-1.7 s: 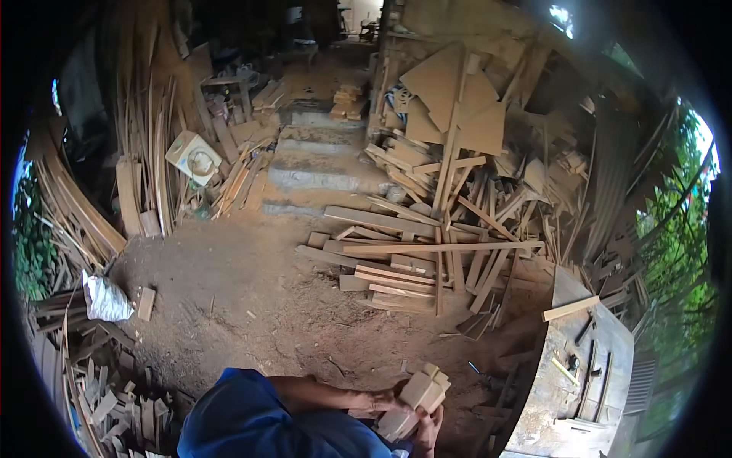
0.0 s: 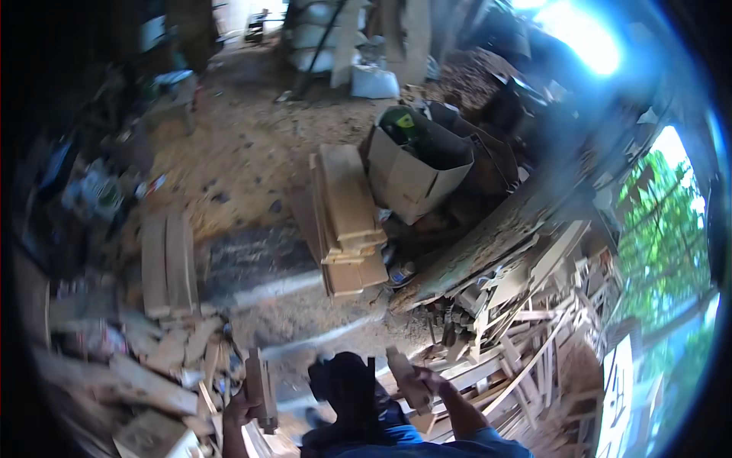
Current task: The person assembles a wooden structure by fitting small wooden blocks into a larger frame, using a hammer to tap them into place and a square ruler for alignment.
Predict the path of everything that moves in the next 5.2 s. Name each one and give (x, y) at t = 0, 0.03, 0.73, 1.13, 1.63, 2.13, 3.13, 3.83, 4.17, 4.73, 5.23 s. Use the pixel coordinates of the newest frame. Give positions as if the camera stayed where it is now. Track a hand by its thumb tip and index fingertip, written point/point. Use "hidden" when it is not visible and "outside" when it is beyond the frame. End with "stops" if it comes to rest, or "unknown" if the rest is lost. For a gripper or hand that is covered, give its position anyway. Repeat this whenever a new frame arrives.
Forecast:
short wooden block with tenons: (405, 378) (396, 365) (264, 121) (268, 49) (262, 26) (257, 19) (250, 8) (253, 2) (258, 3) (261, 1) (264, 4)
short wooden block with tenons: (412, 380) (402, 370) (267, 123) (272, 48) (264, 26) (259, 19) (251, 8) (255, 2) (261, 1) stops
short wooden block with tenons: (255, 387) (251, 366) (251, 74) (234, 35) (241, 11) (251, 3) outside outside outside outside outside
short wooden block with tenons: (267, 393) (263, 374) (257, 83) (237, 42) (244, 16) (253, 7) (247, 1) (243, 1) outside outside outside
left hand: (258, 403)/(255, 376) (256, 386)/(253, 361) (247, 120)/(239, 134) (235, 63)/(236, 71) (240, 35)/(239, 39) (252, 21)/(248, 25) (246, 9)/(245, 13) (240, 9)/(243, 10) (236, 0)/(239, 2) outside (225, 2)/(222, 4)
right hand: (412, 376)/(402, 370) (406, 363)/(394, 357) (257, 104)/(265, 111) (262, 43)/(269, 53) (258, 23)/(262, 27) (256, 18)/(258, 21) (248, 6)/(248, 10) (253, 0)/(251, 5) outside/(258, 5) outside/(262, 3) (265, 1)/(267, 5)

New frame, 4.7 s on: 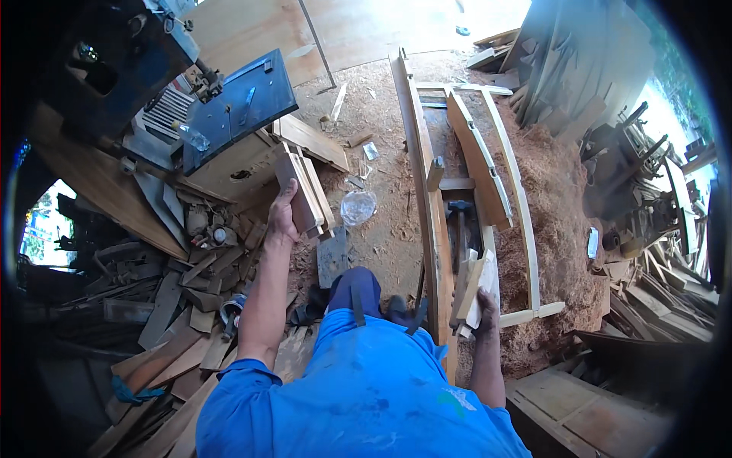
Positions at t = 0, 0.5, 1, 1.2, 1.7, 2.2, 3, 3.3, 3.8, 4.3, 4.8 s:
short wooden block with tenons: (464, 289) (471, 241) (472, 205) (471, 199) (462, 176) (437, 147) (391, 115) (396, 99) (412, 91) (413, 104) (389, 97)
short wooden block with tenons: (479, 291) (483, 250) (485, 219) (486, 213) (476, 188) (453, 154) (401, 116) (404, 103) (446, 108) (434, 107) (403, 90)
short wooden block with tenons: (296, 191) (261, 100) (250, 100) (250, 97) (257, 81) stops
short wooden block with tenons: (315, 192) (265, 110) (255, 110) (256, 107) (264, 88) stops
left hand: (293, 181)/(304, 177) (263, 96)/(259, 99) (251, 95)/(247, 104) (252, 88)/(242, 87) (418, 139)/(426, 139) (441, 140)/(446, 149) (400, 101)/(409, 121) (406, 83)/(413, 96) (422, 62)/(429, 78) (423, 90)/(424, 94) (382, 83)/(385, 88)
right hand: (482, 293)/(467, 286) (482, 243)/(485, 241) (492, 206)/(486, 209) (495, 203)/(482, 202) (488, 178)/(468, 171) (458, 143)/(448, 148) (410, 101)/(399, 105) (410, 87)/(406, 97) (452, 115)/(430, 106) (419, 107)/(425, 109) (395, 96)/(396, 95)

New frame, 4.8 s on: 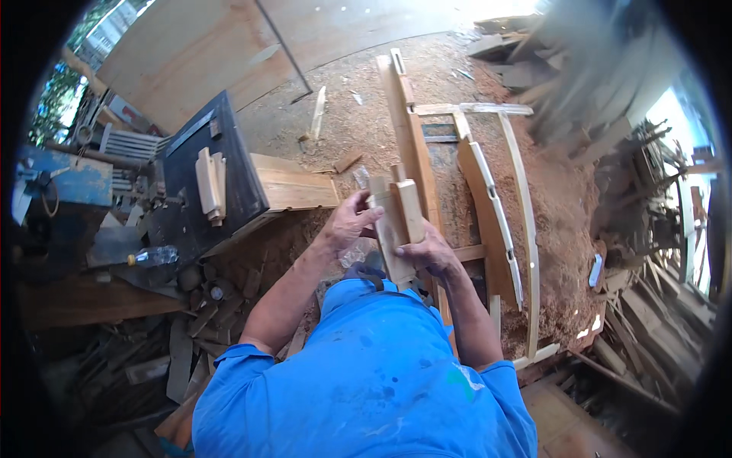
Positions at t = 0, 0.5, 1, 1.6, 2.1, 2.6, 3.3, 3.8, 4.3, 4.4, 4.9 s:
short wooden block with tenons: (389, 229) (422, 229) (489, 250) (535, 262) (527, 258) (524, 251) (524, 248) (522, 248) (518, 252) stops
short wooden block with tenons: (407, 211) (480, 300) (486, 305) (497, 312) (497, 312) (497, 312) (497, 312) (497, 312) (497, 312) (497, 312) (462, 320)
short-handled sledge hammer: hidden (470, 287) (470, 287) (470, 287) (470, 287) (470, 287) (552, 273) (535, 271) (515, 292) (494, 303) (461, 304)
left hand: (377, 203)/(380, 196) (411, 195)/(413, 187) (484, 227)/(483, 214) (513, 228)/(523, 217) (522, 258)/(546, 248) (519, 255)/(529, 252) (520, 255)/(528, 247) (516, 249)/(529, 249) (514, 255)/(524, 249) (516, 258)/(528, 251) (454, 215)/(468, 200)
right hand: (400, 250)/(397, 218) (470, 314)/(485, 313) (492, 303)/(500, 294) (530, 269)/(543, 266) (518, 264)/(530, 259) (458, 305)/(468, 298) (540, 294)/(550, 291) (534, 294)/(545, 289) (511, 308)/(521, 306) (489, 318)/(499, 316) (457, 323)/(467, 319)

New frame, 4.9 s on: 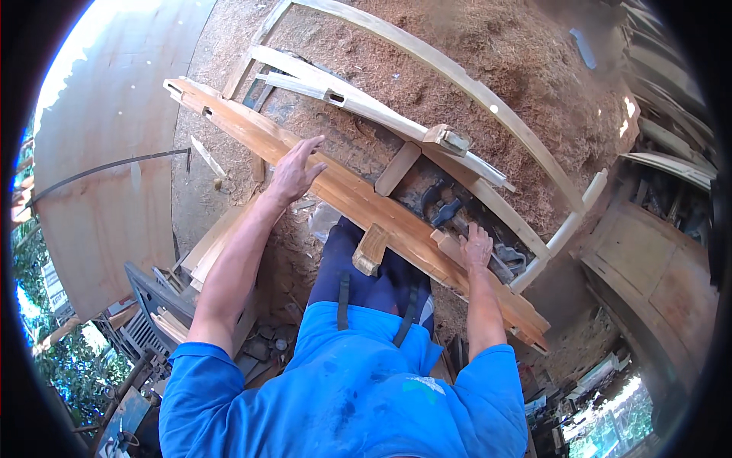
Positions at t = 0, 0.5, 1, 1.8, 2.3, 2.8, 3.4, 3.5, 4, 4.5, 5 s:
short wooden block with tenons: (453, 248) (459, 249) (445, 248) (434, 218) (428, 209) (441, 215) (433, 204) (433, 201) hidden hidden hidden
short wooden block with tenons: (167, 329) (167, 329) (167, 329) (180, 329) (170, 344) (159, 315) (163, 322) (162, 320) (235, 259) (296, 224) (316, 219)
left hand: (324, 165)/(323, 135) (184, 272)/(172, 266) (177, 334)/(174, 344) (186, 326)/(184, 339) (178, 354)/(179, 337) (166, 331)/(170, 304) (176, 318)/(166, 298) (175, 317)/(166, 296) (256, 281)/(255, 259) (186, 328)/(182, 336) (169, 343)/(177, 320)
right hand: (462, 238)/(470, 227) (471, 245)/(474, 233) (465, 248)/(469, 234) (447, 217)/(447, 202) (441, 217)/(444, 203) (448, 216)/(452, 200) (437, 201)/(432, 169) (438, 198)/(433, 168) (254, 260)/(253, 212) (295, 181)/(299, 188) (319, 173)/(313, 181)

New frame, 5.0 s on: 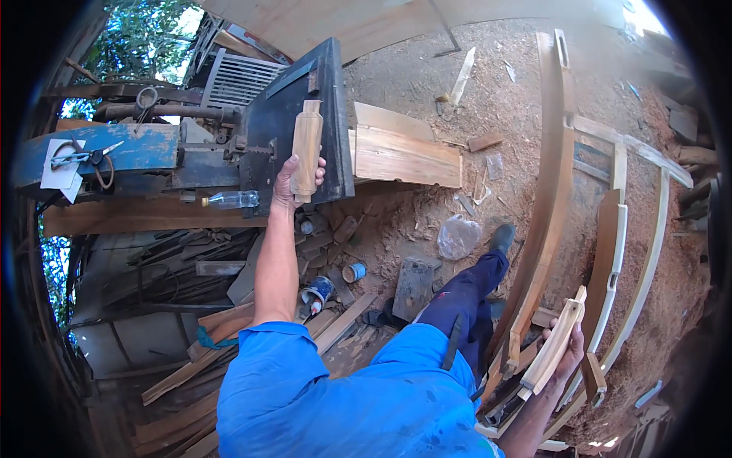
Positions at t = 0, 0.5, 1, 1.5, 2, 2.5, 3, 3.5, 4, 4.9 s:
short wooden block with tenons: hidden (540, 355) (540, 355) (538, 358) (541, 341) (404, 232) (316, 152) (420, 197) (475, 266) (331, 165)
short wooden block with tenons: (554, 343) (535, 400) (544, 360) (551, 377) (539, 420) (541, 378) (589, 309) (580, 304) (578, 332) (551, 317)
left hand: (287, 153)/(320, 148) (290, 146)/(294, 147) (441, 188)/(448, 179) (548, 342)/(551, 317) (555, 301)/(580, 316) (398, 198)/(418, 191) (329, 143)/(301, 128) (409, 174)/(439, 166) (453, 202)/(523, 210) (357, 151)/(334, 149)
right hand: (581, 326)/(568, 309) (538, 389)/(556, 373) (523, 352)/(533, 356) (522, 377)/(535, 376) (530, 412)/(546, 401) (554, 380)/(543, 364) (570, 332)/(585, 299) (596, 317)/(564, 268) (606, 338)/(577, 286) (578, 317)/(543, 311)

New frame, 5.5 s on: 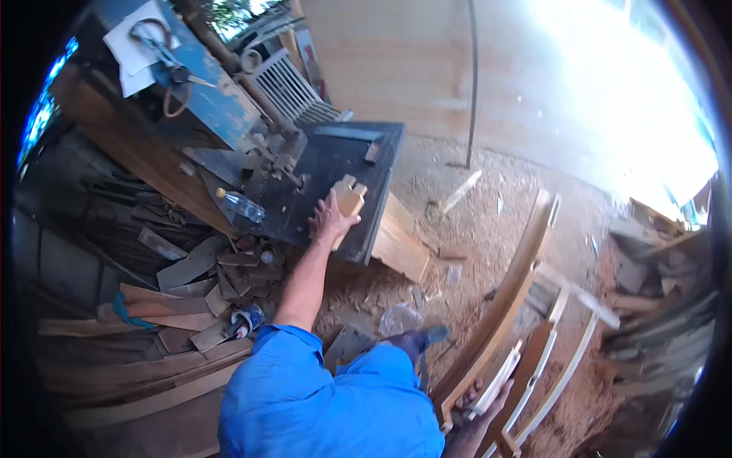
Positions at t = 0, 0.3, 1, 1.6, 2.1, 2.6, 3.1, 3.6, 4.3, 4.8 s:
short wooden block with tenons: (349, 208) (336, 205) (402, 240) hidden hidden hidden hidden hidden hidden hidden
short wooden block with tenons: (495, 380) (505, 377) (540, 384) (486, 405) (515, 412) (546, 397) (550, 391) (548, 395) (551, 396) (552, 400)
short-handled sledge hammer: hidden hidden hidden hidden hidden hidden hidden hidden (432, 449) (570, 439)
left hand: (356, 213)/(325, 185) (356, 215)/(332, 189) (514, 362)/(513, 374) (495, 380)/(529, 380) (490, 403)/(507, 396) (535, 353)/(550, 360) (534, 359)/(536, 362) (539, 396)/(548, 396) (539, 397)/(555, 404) (541, 404)/(558, 410)
right hand: (518, 383)/(485, 383) (505, 386)/(502, 380) (533, 382)/(538, 383) (481, 408)/(484, 409) (520, 419)/(530, 420) (541, 401)/(554, 407) (543, 395)/(557, 399) (532, 410)/(546, 418) outside (540, 435)/(548, 439)

